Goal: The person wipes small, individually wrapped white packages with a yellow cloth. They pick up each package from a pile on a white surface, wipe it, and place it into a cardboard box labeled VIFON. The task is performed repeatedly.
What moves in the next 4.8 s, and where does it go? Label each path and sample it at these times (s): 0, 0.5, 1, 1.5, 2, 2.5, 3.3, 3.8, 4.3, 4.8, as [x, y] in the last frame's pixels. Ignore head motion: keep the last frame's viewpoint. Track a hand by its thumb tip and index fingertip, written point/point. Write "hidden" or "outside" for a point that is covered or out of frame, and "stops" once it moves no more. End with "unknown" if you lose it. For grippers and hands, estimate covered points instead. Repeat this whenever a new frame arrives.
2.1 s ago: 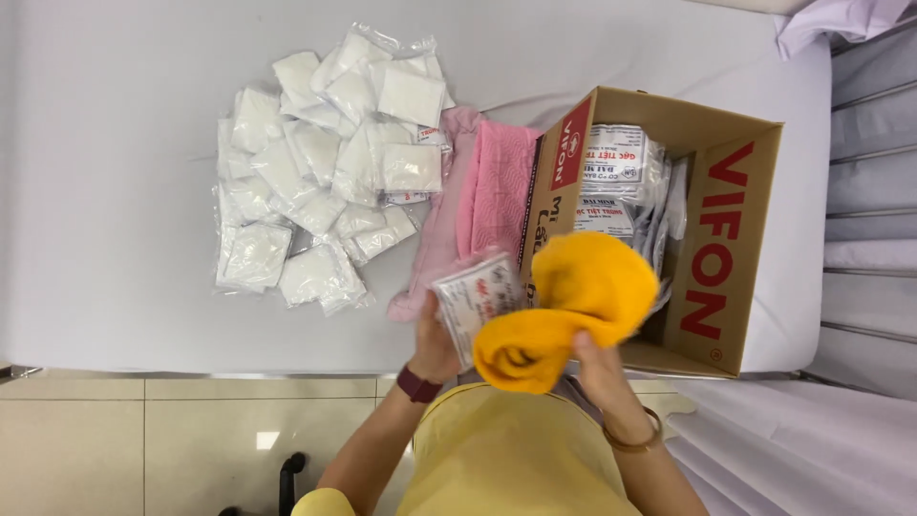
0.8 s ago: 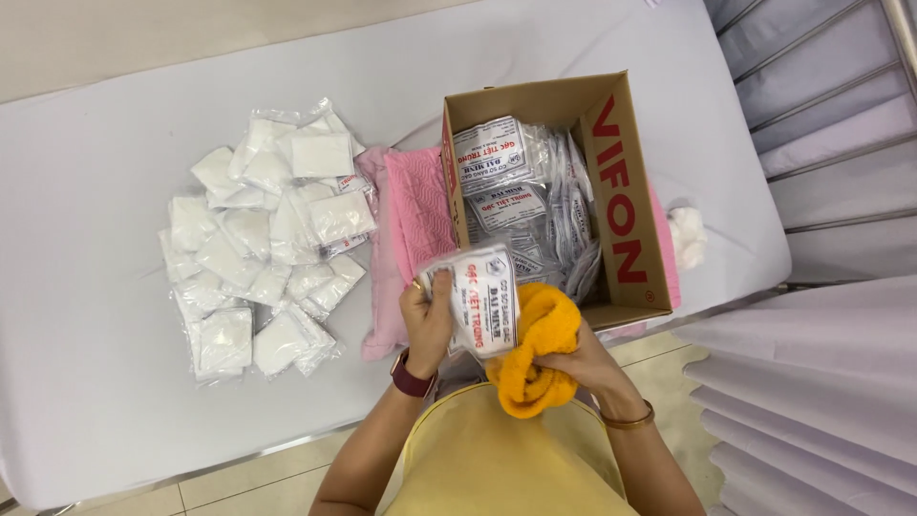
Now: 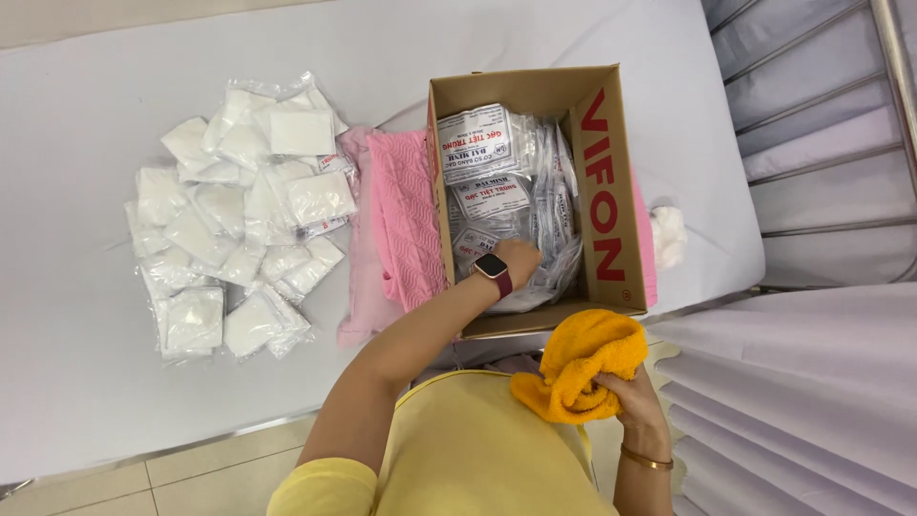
yellow cloth: [585, 365] [591, 356] [605, 347] [596, 345] [570, 346] [387, 292] [470, 290] [589, 313] [636, 328] [622, 321]
wrapped white gauze packet: [251, 325] [251, 325] [251, 325] [258, 330] [287, 312] [320, 310] [432, 302] [448, 229] [486, 269] [471, 281]
left hand: [524, 263]/[527, 262] [517, 292]/[523, 286] [509, 256]/[517, 222] [278, 354]/[267, 312] [272, 310]/[279, 309] [364, 301]/[411, 273] [419, 287]/[408, 254] [421, 215]/[429, 222] [504, 279]/[503, 279] [408, 237]/[401, 212]
right hand: [595, 372]/[604, 332] [602, 359]/[605, 332] [615, 351]/[621, 317] [606, 348]/[611, 318] [580, 350]/[585, 321] [365, 349]/[364, 300] [447, 319]/[453, 271] [577, 316]/[584, 288] [636, 324]/[646, 303] [626, 317]/[631, 294]

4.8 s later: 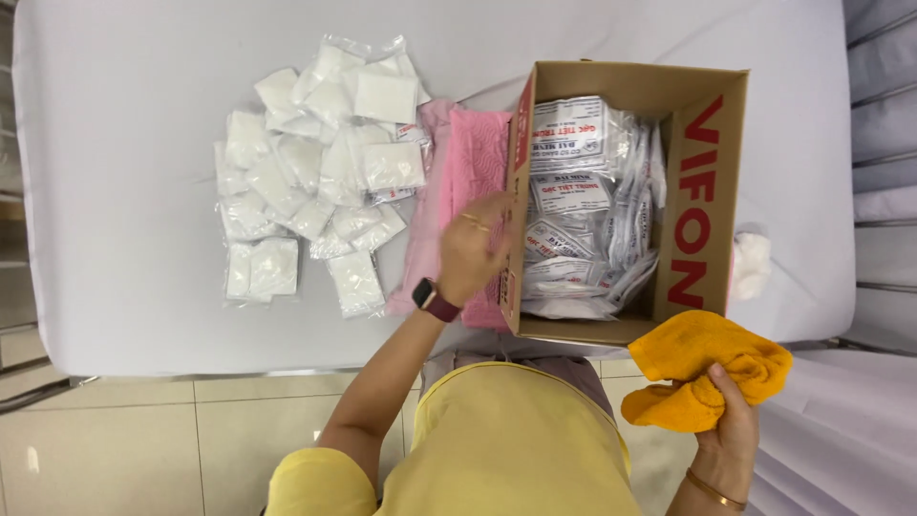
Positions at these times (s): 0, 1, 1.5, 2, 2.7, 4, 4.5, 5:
yellow cloth: [706, 371] [635, 352] [616, 298] [526, 280] [532, 293] [583, 344] [596, 338] [597, 333]
wrapped white gauze packet: [355, 282] [359, 278] [461, 270] [535, 225] [516, 238] [568, 212] [571, 207] hidden
wrapped white gauze packet: [274, 268] [274, 268] [274, 268] [274, 268] [274, 268] [274, 268] [274, 268] [271, 247]
left hand: [509, 227]/[511, 200] [368, 290]/[359, 267] [412, 282]/[442, 257] [463, 259]/[517, 250] [537, 262]/[496, 195] [578, 221]/[611, 188] [322, 211]/[266, 200] [294, 267]/[252, 235]
right hand: [713, 368]/[724, 344] [655, 360]/[651, 342] [590, 339]/[601, 311] [492, 323]/[504, 283] [545, 294]/[517, 282] [590, 354]/[592, 335] [604, 346]/[610, 325] [596, 338]/[607, 321]

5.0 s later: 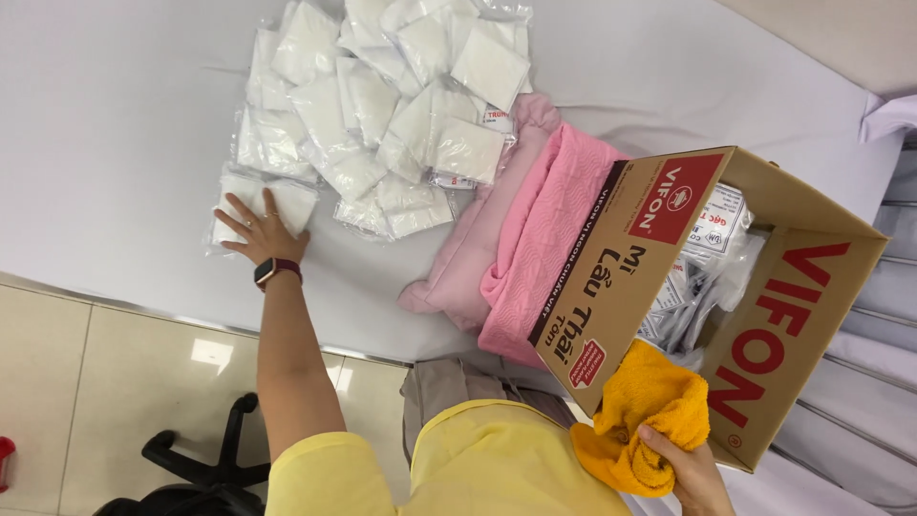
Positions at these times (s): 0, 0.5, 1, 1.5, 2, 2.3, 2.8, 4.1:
yellow cloth: [645, 419] [640, 425] [678, 381] [689, 404] [681, 395] [710, 407] [662, 318] [810, 428]
wrapped white gauze packet: [236, 209] [289, 235] [556, 353] [603, 364] [660, 378] [710, 369] [637, 350] hidden
wrapped white gauze packet: [288, 208] [311, 228] [519, 314] [618, 306] [600, 320] [564, 281] [576, 283] [688, 329]
left hand: [310, 239]/[270, 189] [324, 256]/[288, 215] [525, 362]/[540, 342] [618, 342]/[646, 330] [642, 355]/[632, 325] [589, 305]/[584, 291] [587, 306]/[584, 294] [676, 372]/[690, 343]
right hand: [648, 428]/[654, 406] [647, 432]/[651, 414] [642, 410]/[647, 395] [628, 430]/[668, 397] [647, 416]/[669, 358] [710, 382]/[717, 373] [655, 318]/[653, 316] [767, 436]/[814, 396]

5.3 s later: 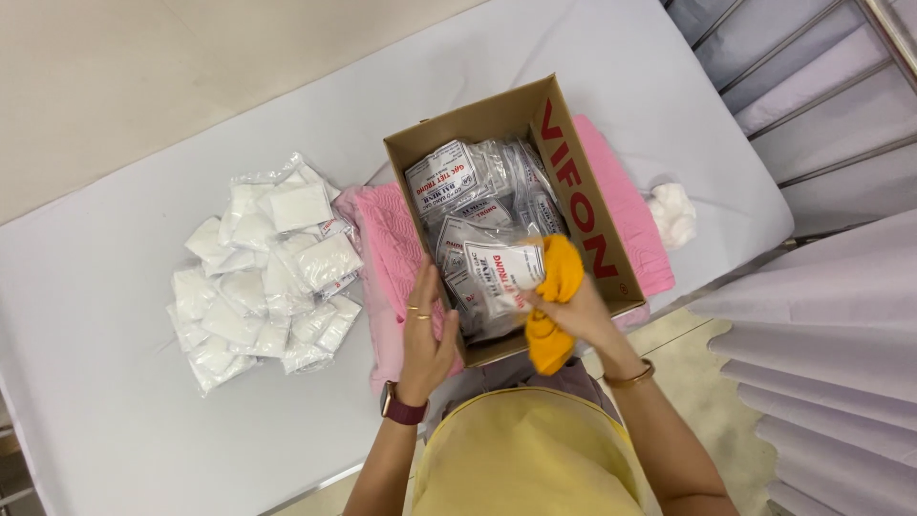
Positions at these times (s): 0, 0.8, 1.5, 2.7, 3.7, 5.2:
yellow cloth: [553, 301] [513, 261] [602, 304] [497, 301] [434, 261] [480, 306]
wrapped white gauze packet: [503, 274] [453, 245] [453, 245] [453, 245] hidden hidden
wrapped white gauze packet: hidden [316, 332] [323, 321] [371, 352] [384, 338] [394, 274]
wrapped white gauze packet: hidden [291, 334] [293, 327] [439, 319] hidden [428, 303]
left hand: [457, 313]/[444, 266] [343, 348]/[338, 339] [333, 339]/[291, 311] [329, 352]/[359, 330] [348, 331]/[382, 290] [426, 325]/[332, 309]
right hand: [526, 295]/[534, 268] [503, 284]/[508, 252] [609, 314]/[620, 302] [479, 315]/[481, 275] [433, 296]/[444, 262] [441, 320]/[453, 289]

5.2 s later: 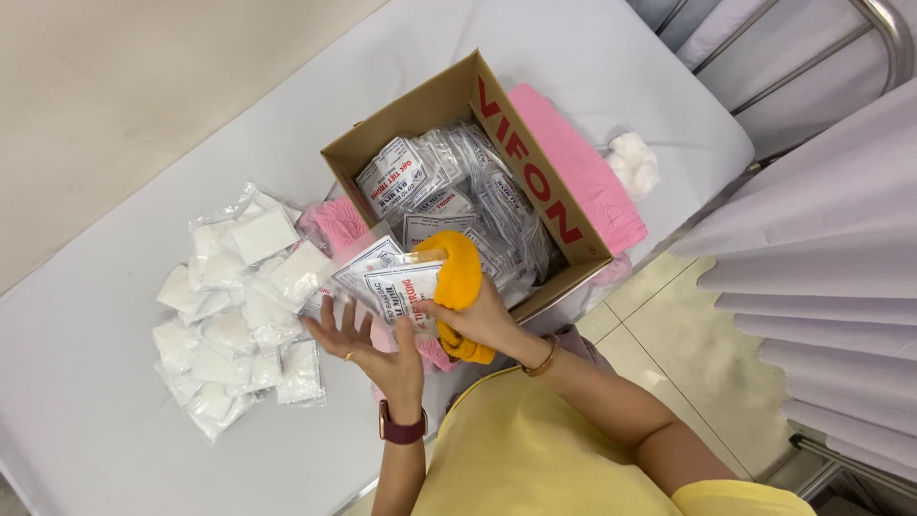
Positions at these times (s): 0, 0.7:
yellow cloth: [458, 287] [391, 282]
wrapped white gauze packet: [405, 294] [400, 378]
left hand: [404, 316]/[308, 317] [370, 339]/[388, 287]
right hand: [422, 308]/[430, 276] [388, 346]/[390, 283]

